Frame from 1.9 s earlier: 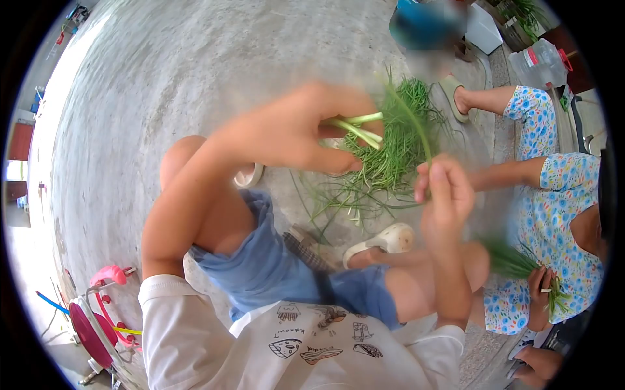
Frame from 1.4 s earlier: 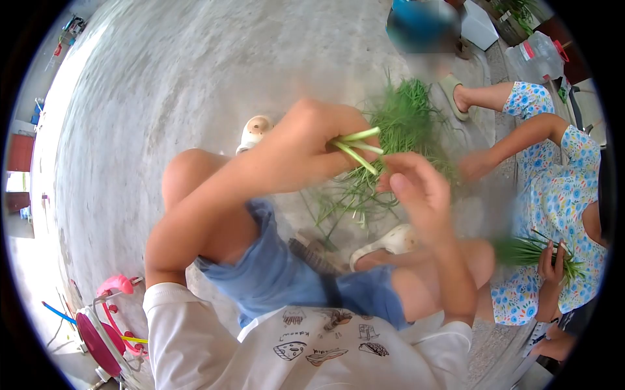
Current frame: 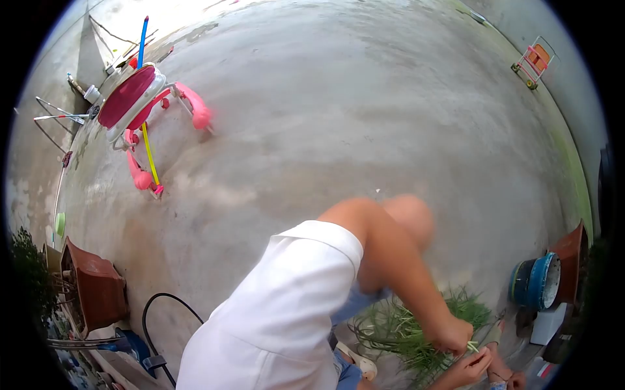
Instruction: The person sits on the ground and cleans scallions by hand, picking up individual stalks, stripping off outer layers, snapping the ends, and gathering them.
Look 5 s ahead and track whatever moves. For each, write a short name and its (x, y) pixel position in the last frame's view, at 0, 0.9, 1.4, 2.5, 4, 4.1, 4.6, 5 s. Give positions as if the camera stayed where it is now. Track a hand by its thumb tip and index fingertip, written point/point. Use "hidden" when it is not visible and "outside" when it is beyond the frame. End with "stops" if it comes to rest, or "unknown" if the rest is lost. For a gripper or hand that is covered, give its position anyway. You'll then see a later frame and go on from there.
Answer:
small bunch of scallions: (459, 343) (455, 357) (469, 348) (478, 313) (498, 323) (492, 324) (485, 338) (500, 335)
thin scallion stalk: hidden hidden hidden (441, 341) (508, 361) (503, 361) (489, 350) (506, 344)
left hand: (455, 355)/(450, 353) (477, 352)/(463, 356) (468, 356)/(467, 362) (508, 300)/(497, 307) (499, 337)/(493, 330) (489, 337)/(491, 330) (481, 348)/(484, 343) (499, 349)/(495, 348)
right hand: (487, 349)/(485, 351) (484, 381)/(489, 361) (475, 363)/(503, 345) (442, 341)/(442, 342) (510, 366)/(507, 371) (506, 361)/(505, 363) (487, 356)/(491, 353) (501, 351)/(501, 345)

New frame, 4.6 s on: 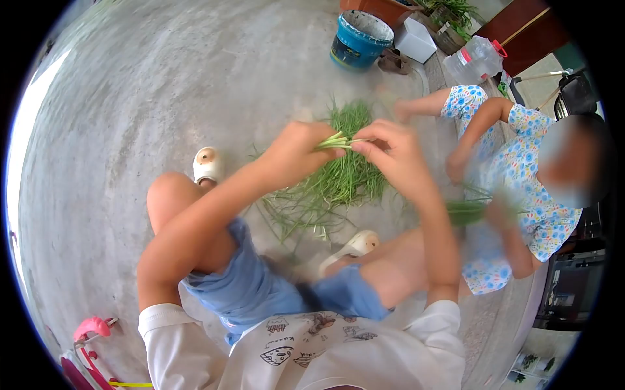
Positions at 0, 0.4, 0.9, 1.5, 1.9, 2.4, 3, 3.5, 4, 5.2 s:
small bunch of scallions: (329, 145) (332, 125) (328, 113) (316, 114) (320, 122) (328, 135) (321, 145) (284, 140) (257, 116) (251, 147)
thin scallion stalk: (352, 142) (355, 116) (355, 105) (347, 104) (345, 109) (354, 127) (347, 138) (311, 143) (313, 141) (318, 149)
left hand: (341, 154)/(338, 146) (353, 131)/(352, 133) (355, 114)/(355, 117) (346, 113)/(340, 116) (337, 123)/(334, 130) (343, 140)/(339, 146) (338, 148)/(336, 153) (304, 141)/(309, 144) (277, 109)/(277, 114) (275, 118)/(276, 117)
right hand: (358, 147)/(359, 140) (361, 126)/(354, 124) (388, 118)/(384, 118) (345, 128)/(341, 129) (345, 129)/(347, 132) (410, 103)/(408, 107) (465, 110)/(459, 109) (308, 173)/(309, 135) (315, 146)/(306, 159) (324, 156)/(327, 163)

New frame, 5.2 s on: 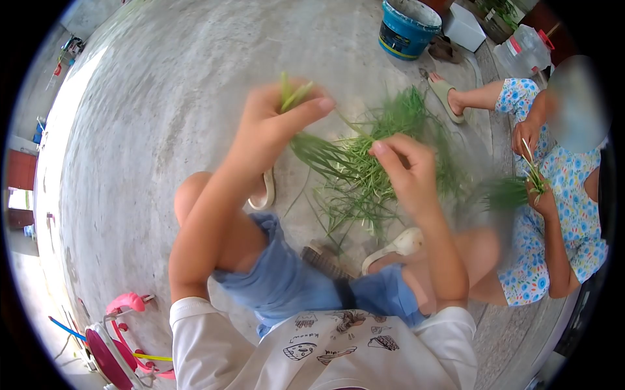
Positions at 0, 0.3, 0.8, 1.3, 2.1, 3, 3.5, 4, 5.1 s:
small bunch of scallions: (298, 136) (317, 123) (331, 144) (335, 136) (361, 171) (355, 171) (408, 107) (305, 153) (358, 172)
thin scallion stalk: (369, 139) (354, 145) (365, 146) (370, 138) (376, 154) hidden hidden hidden hidden
left hand: (323, 106)/(324, 105) (341, 123)/(343, 123) (343, 149)/(352, 142) (334, 139)/(351, 130) (350, 155)/(371, 146) (389, 143)/(383, 159) (401, 121)/(399, 119) (356, 184)/(357, 176) (374, 190)/(371, 186)
right hand: (376, 147)/(378, 155) (369, 155)/(354, 156) (374, 153)/(365, 166) (381, 150)/(377, 168) (386, 151)/(379, 170) (400, 153)/(402, 153) (395, 109)/(394, 105) (390, 143)/(389, 146) (369, 186)/(369, 175)

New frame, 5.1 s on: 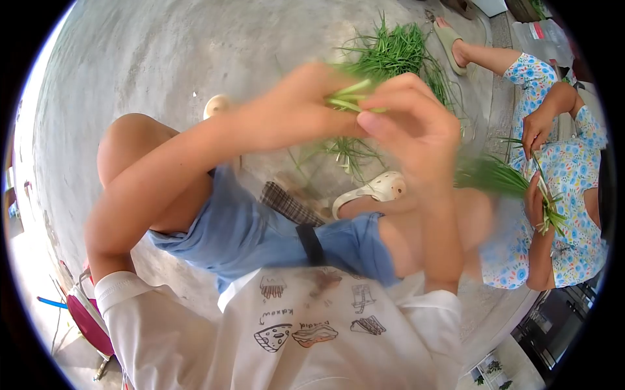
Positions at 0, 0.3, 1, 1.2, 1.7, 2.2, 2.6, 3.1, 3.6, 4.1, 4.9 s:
small bunch of scallions: (344, 99) (340, 98) (234, 99) (110, 62) (99, 87) (90, 112) (85, 133) (415, 67) (393, 109) (351, 64) (299, 41)
thick scallion stalk: hidden hidden hidden hidden hidden hidden (408, 77) (504, 121) (426, 95) (383, 59) (455, 90)
left hand: (366, 130)/(362, 122) (365, 129)/(350, 117) (241, 28)/(241, 26) (97, 75)/(93, 78) (173, 216)/(169, 220) (119, 223)/(118, 227) (109, 78)/(101, 85) (456, 68)/(430, 58) (406, 119)/(406, 100) (377, 70)/(373, 69) (329, 53)/(327, 47)
right hand: (360, 122)/(362, 106) (362, 123)/(362, 108) (463, 81)/(449, 57) (501, 74)/(491, 59) (433, 57)/(434, 56) (376, 131)/(374, 127) (406, 77)/(406, 79) (529, 89)/(518, 72) (438, 84)/(427, 75) (398, 70)/(387, 59) (463, 91)/(449, 80)

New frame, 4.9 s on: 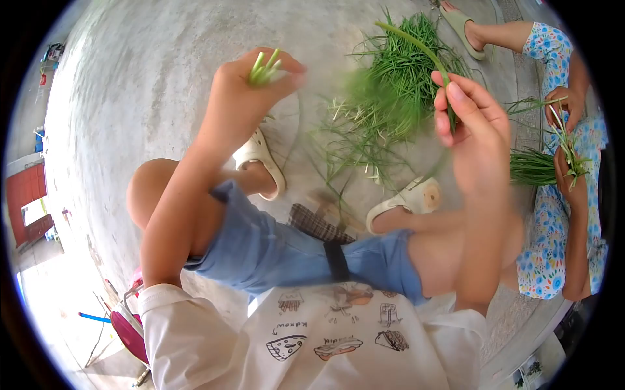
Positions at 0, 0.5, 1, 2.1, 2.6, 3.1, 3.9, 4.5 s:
small bunch of scallions: (261, 75) (324, 77) (312, 80) (216, 58) (280, 78) (315, 81) (307, 78) (243, 71)
thick scallion stalk: (446, 86) (385, 91) (368, 87) (391, 76) (373, 66) (352, 67) (344, 76) (367, 95)
left hand: (294, 78)/(293, 72) (362, 88)/(361, 85) (350, 82)/(352, 82) (184, 12)/(208, 5) (320, 89)/(314, 71) (340, 87)/(330, 85) (324, 87)/(317, 91) (253, 61)/(252, 53)
right hand: (454, 86)/(436, 74) (396, 92)/(378, 90) (371, 94)/(370, 84) (391, 82)/(392, 74) (377, 67)/(362, 66) (359, 66)/(350, 63) (346, 75)/(343, 87) (368, 87)/(359, 104)

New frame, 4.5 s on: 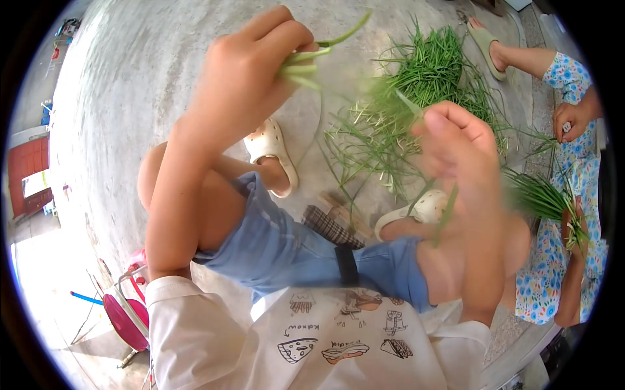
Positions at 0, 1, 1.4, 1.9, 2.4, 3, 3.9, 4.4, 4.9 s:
small bunch of scallions: (296, 70) (296, 90) (354, 129) (368, 136) (364, 162) (371, 164) (337, 108) (348, 103) (352, 112)
thick scallion stalk: (425, 122) (429, 115) (420, 109) (517, 102) (569, 171) (552, 167) hidden hidden hidden
left hand: (308, 61)/(309, 51) (326, 93)/(321, 95) (369, 134)/(373, 122) (386, 148)/(394, 135) (390, 172)/(394, 162) (394, 177)/(394, 169) (346, 116)/(342, 108) (349, 109)/(347, 103) (345, 116)/(344, 108)
right hand: (429, 114)/(415, 129) (437, 96)/(412, 98) (415, 106)/(399, 110) (541, 83)/(510, 57) unknown

